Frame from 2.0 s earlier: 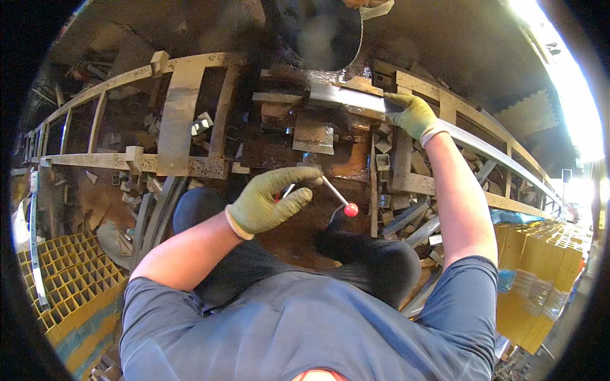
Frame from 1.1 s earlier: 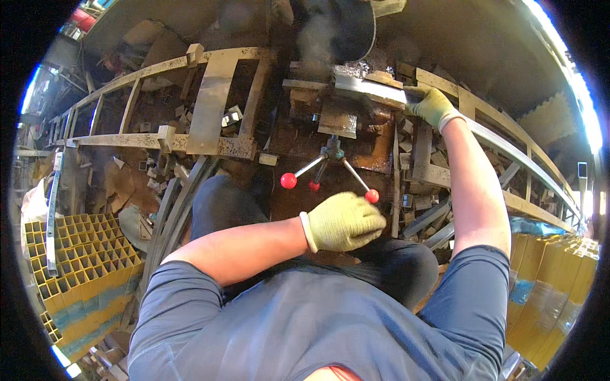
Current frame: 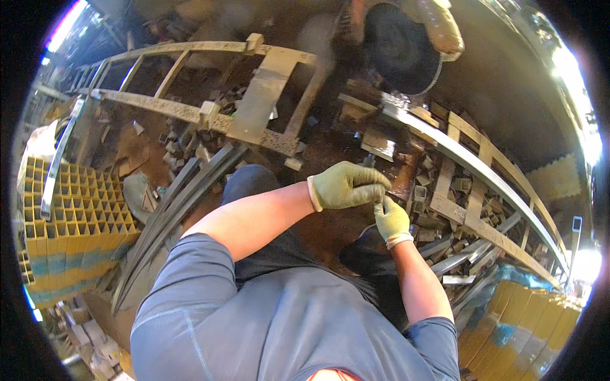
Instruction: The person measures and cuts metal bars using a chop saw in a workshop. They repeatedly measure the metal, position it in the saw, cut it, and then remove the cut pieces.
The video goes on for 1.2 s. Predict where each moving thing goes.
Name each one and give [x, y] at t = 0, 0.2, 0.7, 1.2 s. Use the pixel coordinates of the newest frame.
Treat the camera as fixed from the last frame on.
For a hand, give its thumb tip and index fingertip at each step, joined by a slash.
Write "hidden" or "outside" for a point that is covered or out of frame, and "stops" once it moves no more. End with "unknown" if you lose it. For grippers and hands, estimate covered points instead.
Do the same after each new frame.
vise handle with red knobs: [376, 190] [377, 192] [363, 174] [363, 174]
left hand: [382, 191]/[387, 187] [389, 189]/[383, 194] [391, 153]/[390, 157] [401, 182]/[403, 184]
right hand: [375, 202]/[380, 199] [377, 201]/[382, 203] [454, 142]/[452, 136] unknown

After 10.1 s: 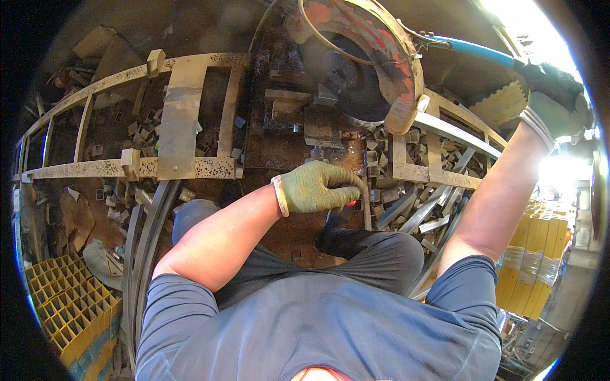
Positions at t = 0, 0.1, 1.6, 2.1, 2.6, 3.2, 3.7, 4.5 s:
vise handle with red knobs: [332, 187] [332, 187] [332, 187] [332, 187] [332, 187] [332, 187] [332, 187] [341, 176]
chop saw head with blue lever: [356, 63] [357, 62] hidden hidden [332, 26] stops
short metal tube offcut: [327, 95] [327, 95] [327, 95] [327, 95] [327, 95] [325, 110] [384, 137] hidden
left hand: [357, 198]/[358, 194] [357, 198]/[358, 194] [360, 197]/[362, 191] [357, 199]/[360, 197] [353, 201]/[359, 196] [324, 154]/[333, 150] [324, 150]/[333, 149] [333, 188]/[307, 175]

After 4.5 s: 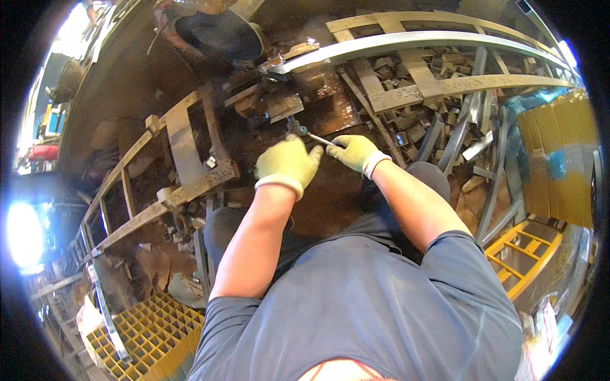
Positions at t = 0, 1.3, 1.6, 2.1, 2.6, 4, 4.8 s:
long square metal tube: [429, 38] [429, 38] [430, 32] [431, 45] [433, 45] [307, 61] [284, 87]
left hand: [316, 149]/[293, 149] [336, 128]/[338, 103] [321, 56]/[307, 35] [358, 60]/[347, 46] [350, 44]/[338, 53] [155, 163]/[152, 144] [158, 160]/[154, 142]
right hand: [327, 150]/[332, 147] [353, 53]/[342, 53] [363, 47]/[350, 44] [409, 51]/[390, 44] [406, 49]/[385, 46] [377, 44]/[379, 24] [380, 54]/[365, 37]

